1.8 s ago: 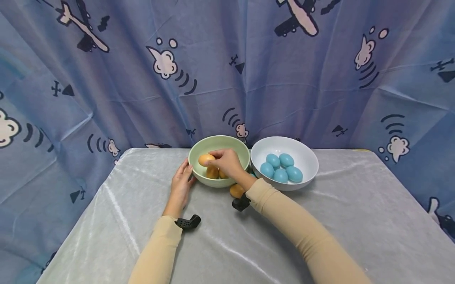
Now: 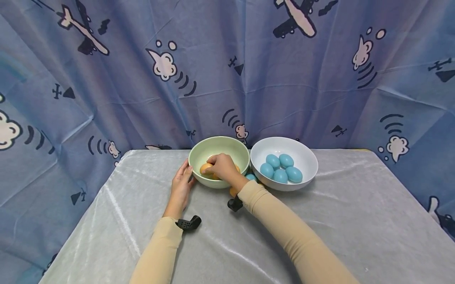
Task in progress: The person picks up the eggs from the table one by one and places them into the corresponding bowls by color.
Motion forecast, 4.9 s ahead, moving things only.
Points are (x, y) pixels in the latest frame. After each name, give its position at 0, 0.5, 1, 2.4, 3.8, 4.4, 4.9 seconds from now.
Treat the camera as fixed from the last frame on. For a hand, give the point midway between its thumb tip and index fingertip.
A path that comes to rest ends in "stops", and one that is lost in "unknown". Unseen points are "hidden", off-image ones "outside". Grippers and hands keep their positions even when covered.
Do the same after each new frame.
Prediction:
right hand: (212, 168) (213, 169) (214, 168) (247, 170) (272, 195) (268, 196) (265, 195)

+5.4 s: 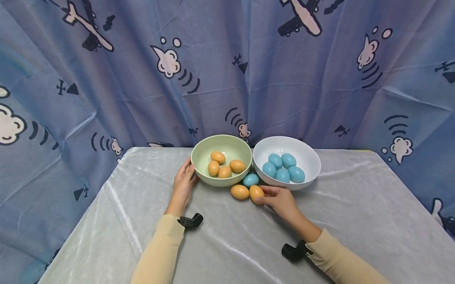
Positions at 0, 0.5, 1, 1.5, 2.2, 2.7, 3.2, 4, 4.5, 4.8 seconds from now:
orange egg: (257, 194) (256, 194) (253, 190) (244, 173) (234, 157) (230, 153) (227, 150) (227, 150) (228, 153) (227, 154)
right hand: (265, 192) (264, 192) (261, 187) (253, 170) (242, 154) (238, 151) (235, 148) (234, 148) (235, 151) (235, 152)

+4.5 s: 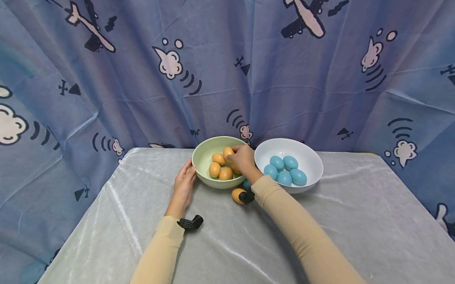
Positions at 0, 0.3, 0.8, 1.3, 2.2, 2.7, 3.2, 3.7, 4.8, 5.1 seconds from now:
orange egg: (229, 155) (228, 155) (224, 161) (223, 164) stops
right hand: (236, 153) (236, 154) (232, 160) (230, 164) (233, 159) (241, 172) (249, 181) (251, 187) (250, 191) (249, 192)

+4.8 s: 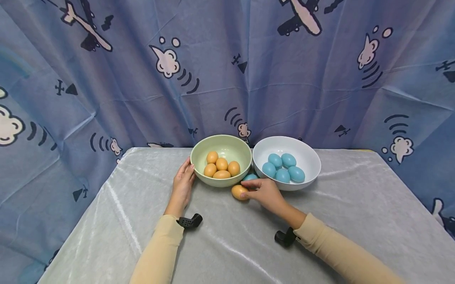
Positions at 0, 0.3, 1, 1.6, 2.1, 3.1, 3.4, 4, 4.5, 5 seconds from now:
orange egg: (240, 192) (239, 193) (237, 194) (237, 196) (237, 187) (229, 160) (229, 156) (229, 150) (227, 152) (227, 154)
right hand: (248, 189) (247, 189) (244, 192) (245, 194) (246, 186) (238, 158) (237, 153) (237, 148) (234, 150) (234, 153)

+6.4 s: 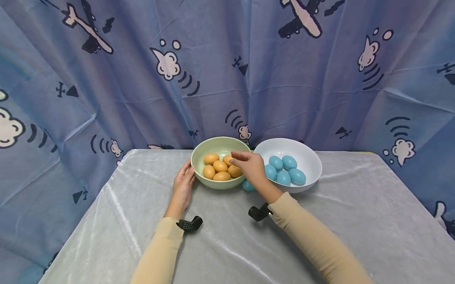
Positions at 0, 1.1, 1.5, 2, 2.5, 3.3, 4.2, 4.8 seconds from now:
blue egg: (249, 185) (249, 185) (249, 185) (249, 185) (249, 185) (244, 191) (247, 178) (260, 159)
right hand: (238, 156) (263, 191) (265, 192) (262, 191) (259, 189) (253, 190) (256, 176) (269, 156)

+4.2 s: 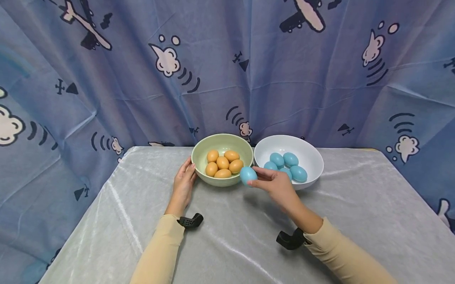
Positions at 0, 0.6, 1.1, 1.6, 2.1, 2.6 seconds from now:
blue egg: (248, 176) (261, 157) (267, 152) (265, 152) (264, 155) (267, 161)
right hand: (257, 174) (270, 154) (276, 149) stops

